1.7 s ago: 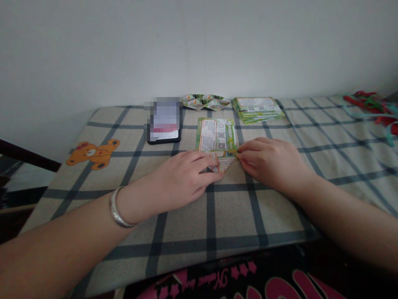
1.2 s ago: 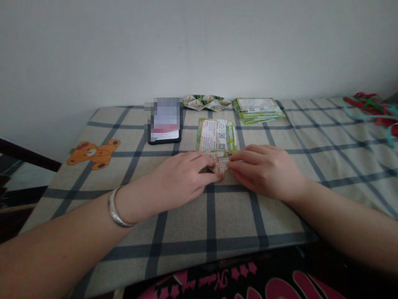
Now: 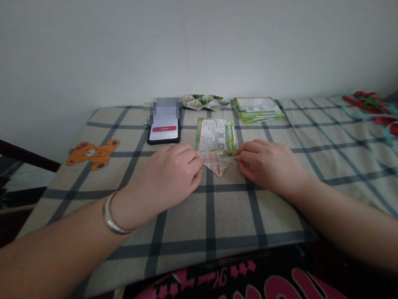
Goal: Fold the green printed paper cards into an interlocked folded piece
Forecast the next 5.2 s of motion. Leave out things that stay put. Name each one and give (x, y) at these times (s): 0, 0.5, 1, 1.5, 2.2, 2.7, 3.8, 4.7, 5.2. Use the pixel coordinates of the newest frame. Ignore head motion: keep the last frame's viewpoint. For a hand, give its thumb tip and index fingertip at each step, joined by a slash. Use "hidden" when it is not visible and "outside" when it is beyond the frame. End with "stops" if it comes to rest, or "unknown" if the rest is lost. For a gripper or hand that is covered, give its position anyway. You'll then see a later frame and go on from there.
left hand: (200, 169)/(200, 166) (199, 168)/(195, 168) (208, 182)/(221, 175) (208, 182)/(219, 175) (206, 170)/(211, 168) (206, 169)/(210, 168) (207, 176)/(211, 169) (212, 179)/(211, 171) (212, 185)/(213, 169)
right hand: (240, 161)/(242, 163) (235, 164)/(228, 162) (230, 168)/(222, 165) (232, 168)/(219, 152) (236, 161)/(226, 153) (235, 169)/(221, 164) (232, 170)/(219, 167) (225, 175)/(225, 174) (225, 177)/(227, 178)

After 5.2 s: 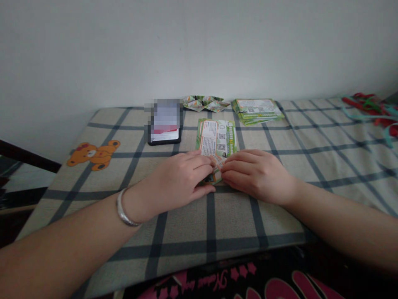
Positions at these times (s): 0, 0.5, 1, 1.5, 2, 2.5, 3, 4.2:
left hand: (213, 186)/(214, 171) (213, 182)/(212, 169) (211, 179)/(212, 168) (209, 173)/(210, 171) (212, 169)/(208, 168) (212, 168)/(207, 169) (213, 167)/(209, 165) (207, 175)/(215, 173)
right hand: (226, 179)/(228, 180) (223, 175)/(226, 176) (224, 178)/(223, 170) (226, 172)/(225, 171) (224, 163)/(227, 167) (221, 165)/(223, 165) (221, 164)/(223, 165) (237, 162)/(229, 162)

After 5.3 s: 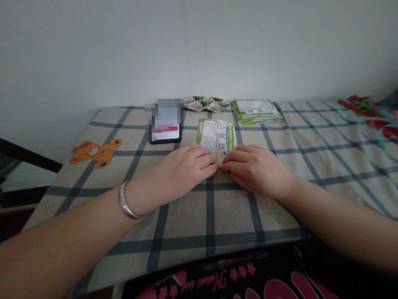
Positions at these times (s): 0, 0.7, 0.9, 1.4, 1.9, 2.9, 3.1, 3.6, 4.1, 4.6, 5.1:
left hand: (210, 172)/(216, 168) (205, 170)/(205, 172) (205, 170)/(202, 174) (202, 169)/(201, 175) (200, 169)/(201, 172) (208, 172)/(212, 152) (209, 173)/(211, 154) (209, 172)/(211, 152) (206, 161)/(211, 151) (209, 164)/(211, 161) (210, 174)/(213, 170)
right hand: (229, 169)/(224, 171) (240, 169)/(233, 169) (244, 168)/(237, 169) (250, 166)/(241, 169) (250, 160)/(241, 163) (229, 166)/(222, 161) (228, 166)/(221, 161) (228, 166)/(225, 159) (229, 161)/(230, 160) (232, 160)/(231, 162) (228, 169)/(227, 167)

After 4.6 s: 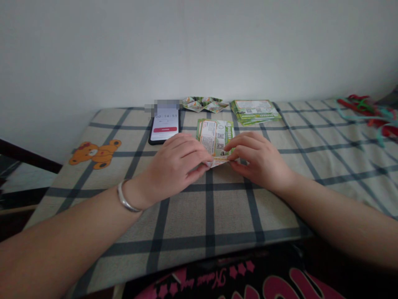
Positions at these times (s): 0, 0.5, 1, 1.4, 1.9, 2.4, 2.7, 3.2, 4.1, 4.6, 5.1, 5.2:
left hand: (208, 164)/(210, 161) (208, 175)/(211, 170) (205, 170)/(208, 168) (203, 168)/(208, 168) (205, 171)/(213, 170) (206, 173)/(215, 174) (205, 174)/(216, 175) (209, 183)/(214, 170) (209, 184)/(213, 170) (210, 175)/(209, 169) (211, 171)/(208, 169) (212, 172)/(208, 168)
right hand: (230, 160)/(230, 162) (227, 169)/(226, 167) (231, 168)/(224, 165) (232, 166)/(229, 166) (226, 174)/(225, 174) (226, 172)/(223, 169) (228, 165)/(225, 165) (225, 170)/(224, 170) (230, 168)/(228, 168) (228, 170)/(225, 171) stops

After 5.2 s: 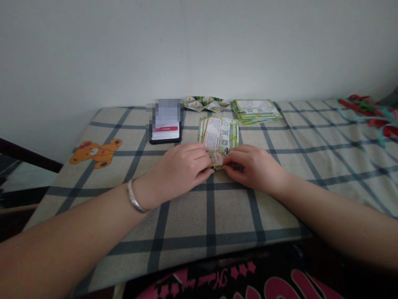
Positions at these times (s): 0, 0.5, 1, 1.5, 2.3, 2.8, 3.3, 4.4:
left hand: (213, 171)/(209, 168) (214, 169)/(211, 165) (213, 168)/(210, 166) (212, 168)/(209, 167) (205, 166)/(214, 165) (205, 172)/(218, 169) (206, 175)/(218, 169) (207, 176)/(223, 168)
right hand: (227, 167)/(225, 168) (224, 165)/(224, 167) (222, 164)/(224, 166) (223, 164)/(225, 165) (222, 164)/(224, 164) (222, 163)/(225, 163) (228, 165)/(227, 161) (233, 159)/(234, 162)

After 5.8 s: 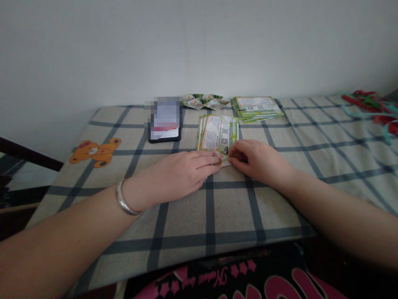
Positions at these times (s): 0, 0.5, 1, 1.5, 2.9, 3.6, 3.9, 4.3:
folded green printed paper card: (222, 160) (221, 160) (223, 161) (221, 159) (214, 159) (212, 161) stops
left hand: (207, 176)/(222, 167) (207, 176)/(221, 166) (205, 176)/(220, 167) (204, 172)/(216, 169) (203, 171)/(210, 169) (198, 168)/(202, 171) (194, 167)/(196, 174) (193, 165)/(196, 174)
right hand: (233, 159)/(233, 159) (226, 170)/(222, 170) (237, 166)/(234, 169) (248, 163)/(241, 165) (227, 170)/(216, 170) (228, 170)/(218, 171) stops

